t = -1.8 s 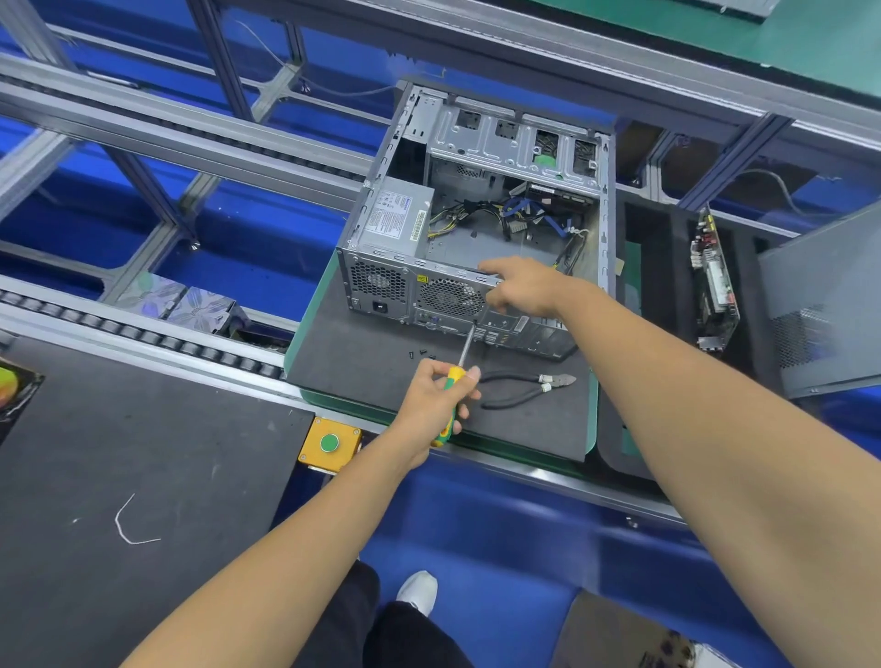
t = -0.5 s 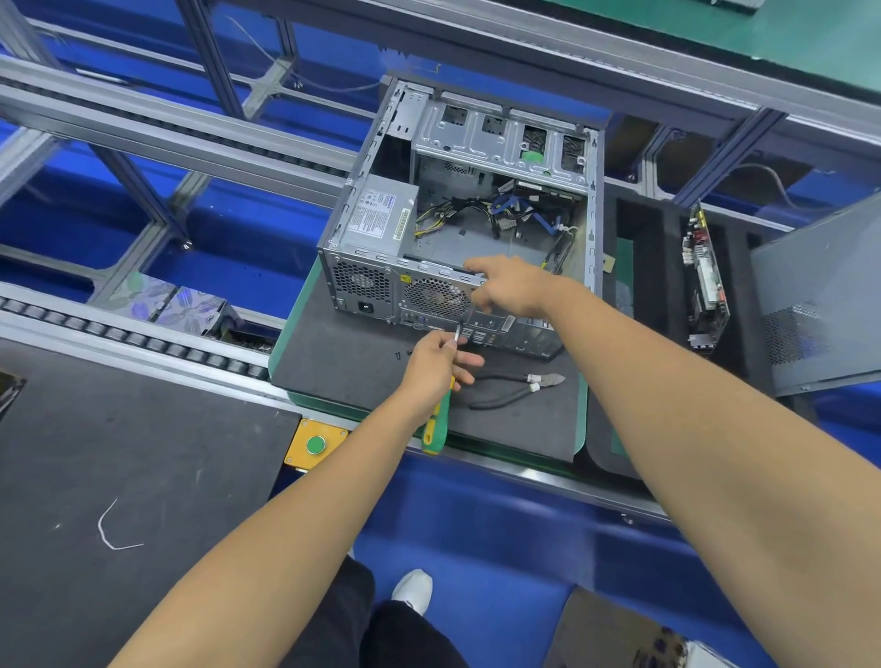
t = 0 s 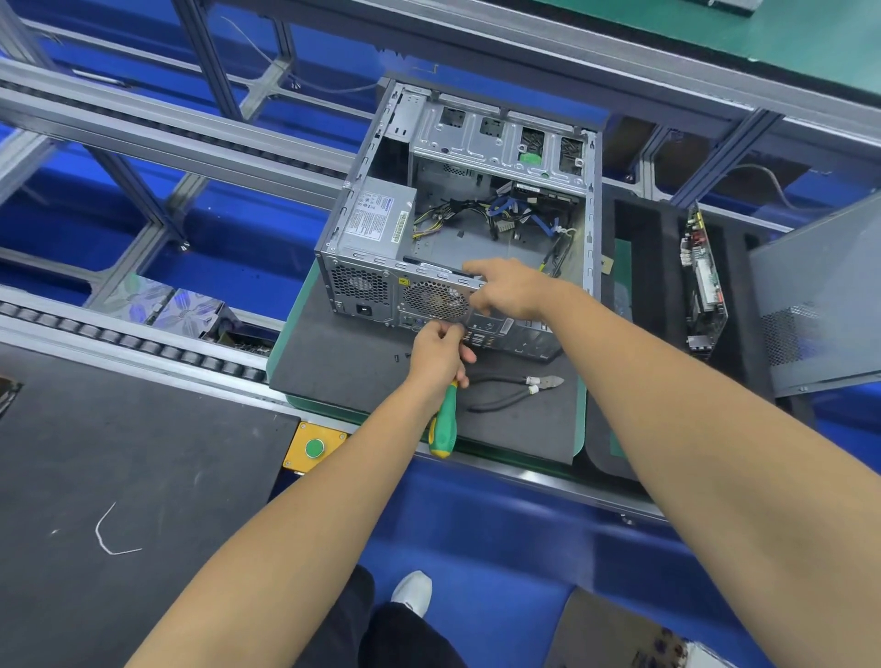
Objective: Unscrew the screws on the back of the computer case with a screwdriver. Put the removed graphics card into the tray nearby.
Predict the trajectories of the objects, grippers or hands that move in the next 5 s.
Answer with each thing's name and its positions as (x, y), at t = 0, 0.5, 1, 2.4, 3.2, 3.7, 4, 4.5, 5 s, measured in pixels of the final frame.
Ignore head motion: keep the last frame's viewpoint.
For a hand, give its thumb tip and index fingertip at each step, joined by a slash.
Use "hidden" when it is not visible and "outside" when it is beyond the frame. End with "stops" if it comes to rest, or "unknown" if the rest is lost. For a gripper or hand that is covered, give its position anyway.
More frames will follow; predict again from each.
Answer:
green and yellow screwdriver: (446, 404) (377, 403) (306, 402) (407, 218) hidden hidden (627, 408) (621, 417) (608, 367)
black case fan: (435, 295) (435, 294) (434, 293) (531, 197) (744, 351) (771, 382) (768, 372) (745, 366) (704, 382)
finned metal heatsink: hidden hidden hidden (709, 422) (709, 422) (719, 425) (711, 427) (711, 450) (712, 439)
left hand: (456, 331)/(458, 338) (416, 346)/(412, 341) (405, 349)/(401, 342) (526, 167)/(514, 160) (692, 324)/(682, 311) (727, 443)/(710, 387) (708, 452)/(698, 386) (702, 468)/(696, 409) (710, 420)/(689, 396)
right hand: (479, 309)/(472, 296) (479, 310)/(468, 292) (471, 304)/(467, 294) (565, 214)/(567, 214) (786, 356)/(800, 371) (766, 386)/(794, 403) (765, 375)/(791, 389) (741, 368)/(764, 378) (717, 375)/(733, 388)

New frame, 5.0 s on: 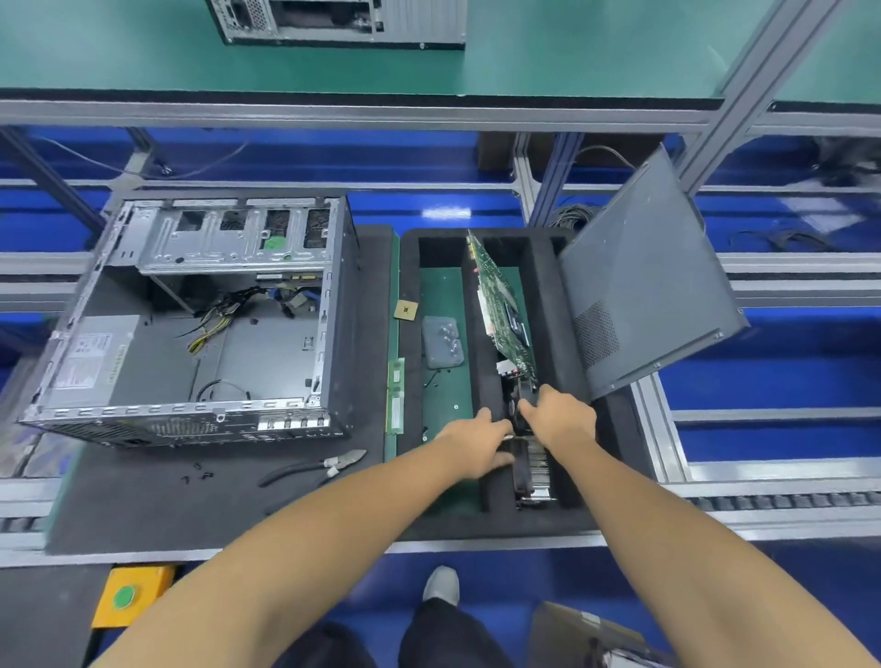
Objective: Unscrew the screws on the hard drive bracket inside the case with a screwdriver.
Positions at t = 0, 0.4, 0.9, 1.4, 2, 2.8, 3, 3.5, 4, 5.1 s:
green and yellow screwdriver: (393, 433) (341, 399) (253, 342) (224, 354) (225, 361) (228, 357) (227, 355) (229, 338) (428, 317) (469, 349)
bunch of small black screws: (197, 474) (197, 474) (197, 474) (197, 474) (184, 474) (166, 474) (195, 472) (272, 466) (354, 459) hidden
left hand: (514, 453)/(501, 429) (426, 343)/(435, 366) (189, 311)/(214, 311) (169, 494)/(185, 459) (188, 482)/(202, 474) (166, 459)/(167, 454) (169, 459)/(167, 459) (200, 451)/(193, 466) (367, 437)/(374, 451) (456, 367)/(445, 313)
right hand: (526, 399)/(545, 407) (426, 413)/(429, 381) (267, 368)/(267, 370) (251, 370)/(257, 371) (252, 375)/(257, 374) (255, 373)/(260, 372) (251, 373)/(260, 372) (250, 359)/(260, 365) (436, 338)/(424, 331) (472, 365)/(467, 354)

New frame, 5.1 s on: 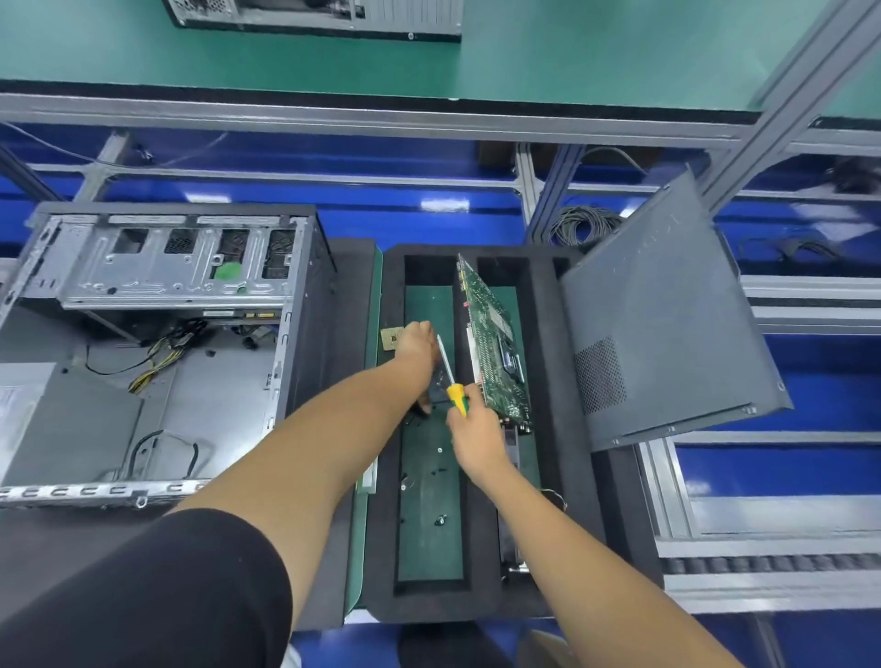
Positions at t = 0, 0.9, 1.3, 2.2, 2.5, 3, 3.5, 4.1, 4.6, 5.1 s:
green and yellow screwdriver: (456, 394) (469, 432) (464, 439) (473, 453) (470, 451) (464, 449) (456, 442) (458, 434) (427, 408) (295, 310)
clear plastic screw box: (438, 387) (432, 467) (433, 467) (434, 482) (436, 486) (449, 491) (435, 493) (427, 480) (426, 486) (437, 476)
left hand: (441, 409)/(431, 344) (447, 475)/(440, 407) (416, 428)/(428, 390) (421, 447)/(434, 435) (421, 466)/(439, 460) (433, 505)/(441, 430) (429, 488)/(442, 423) (394, 357)/(400, 337) (362, 376)/(392, 350) (148, 320)/(183, 283)
right hand: (457, 413)/(453, 399) (464, 442)/(467, 447) (457, 450)/(454, 455) (461, 464)/(455, 465) (463, 462)/(454, 466) (459, 459)/(453, 468) (454, 458)/(451, 465) (451, 443)/(447, 449) (421, 418)/(418, 430) (286, 325)/(286, 333)

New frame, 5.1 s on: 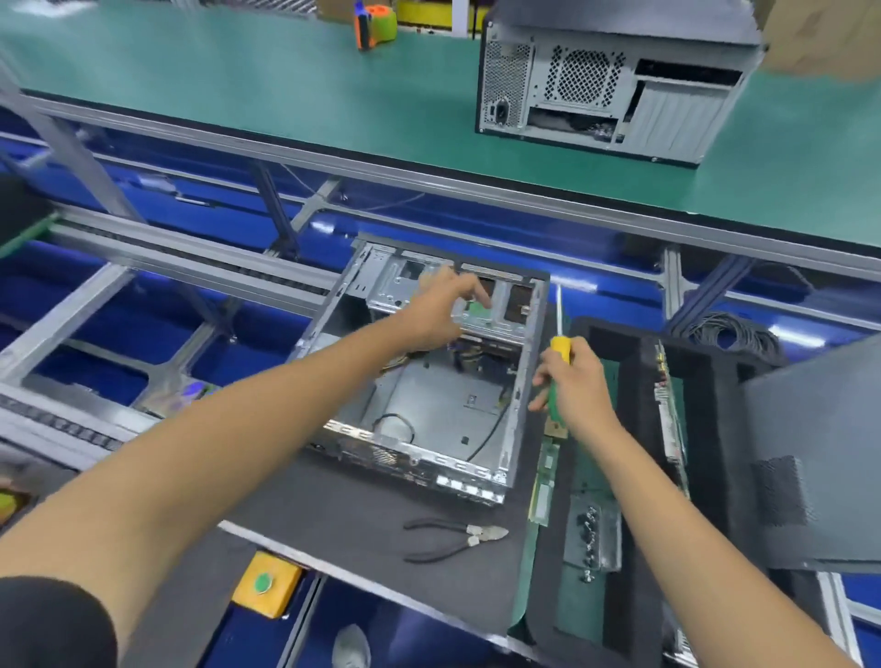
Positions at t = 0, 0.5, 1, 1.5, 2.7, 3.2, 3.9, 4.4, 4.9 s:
green and yellow screwdriver: (560, 350) (418, 352) (465, 272) (484, 256) (464, 268) stops
left hand: (449, 330)/(481, 311) (409, 333)/(406, 319) (438, 292)/(442, 292) (467, 298)/(468, 295) (470, 314)/(463, 305) (470, 315)/(470, 307) (468, 325)/(470, 303) (460, 318)/(467, 307) (459, 318)/(463, 310)
right hand: (548, 359)/(549, 365) (411, 374)/(428, 353) (484, 260)/(488, 255) (490, 217)/(496, 225) (476, 258)/(467, 264) (476, 250)/(464, 258) (478, 252)/(461, 256) (467, 264)/(451, 262) (451, 249)/(456, 244)

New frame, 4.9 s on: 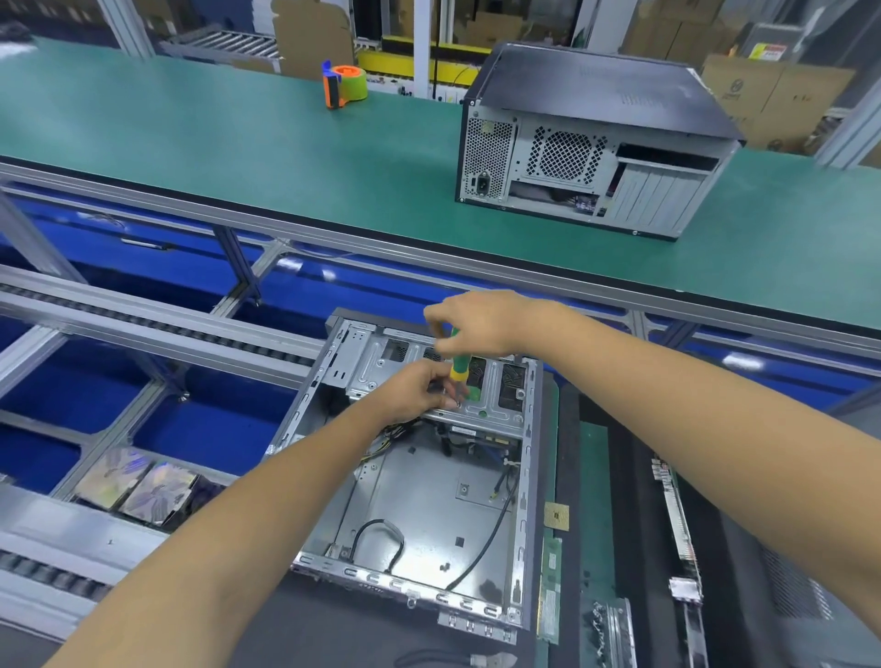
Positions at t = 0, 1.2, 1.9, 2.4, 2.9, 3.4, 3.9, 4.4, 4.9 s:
right hand: (445, 346)/(449, 339) (455, 326)/(460, 328) (450, 337)/(458, 329) (455, 334)/(446, 328) (441, 347)/(448, 335) (465, 347)/(441, 339) (462, 355)/(452, 342) (449, 338)/(462, 332) (482, 333)/(456, 333)

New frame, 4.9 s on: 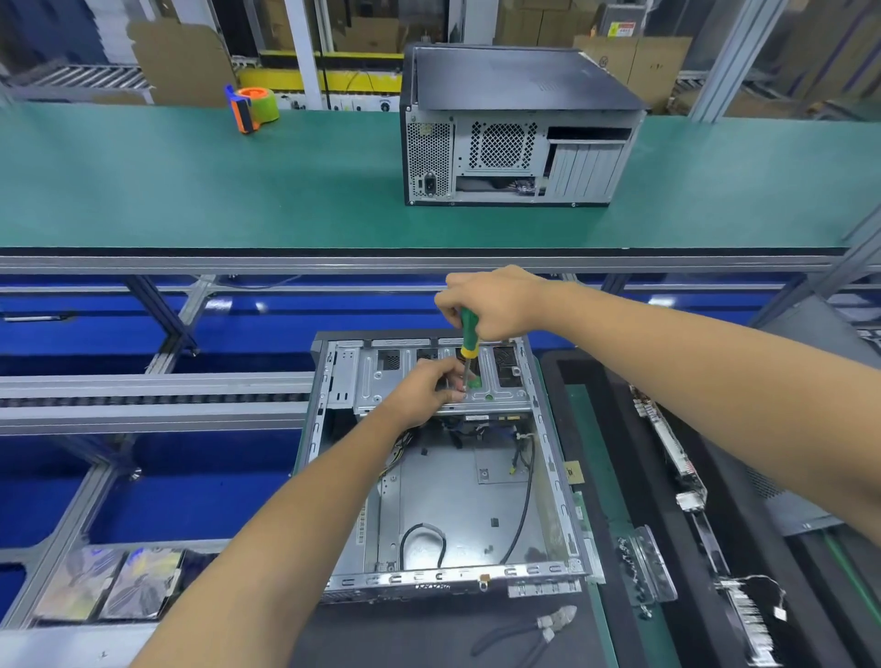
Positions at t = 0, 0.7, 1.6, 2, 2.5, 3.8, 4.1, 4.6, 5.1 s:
green and yellow screwdriver: (469, 344) (475, 335) (552, 350) (549, 335) (539, 331) (541, 349) stops
left hand: (457, 399)/(463, 388) (458, 384)/(459, 379) (649, 530)/(650, 510) (648, 452)/(636, 456) (504, 384)/(508, 369) (522, 389)/(520, 387) (518, 387)/(519, 388) (519, 391)/(523, 388) (528, 398)/(524, 389)
right hand: (482, 321)/(458, 326) (495, 312)/(475, 312) (560, 333)/(564, 323) (557, 315)/(563, 307) (543, 313)/(549, 304) (532, 323)/(546, 315) (533, 332)/(542, 326) (559, 336)/(544, 345) (540, 331)/(547, 331)

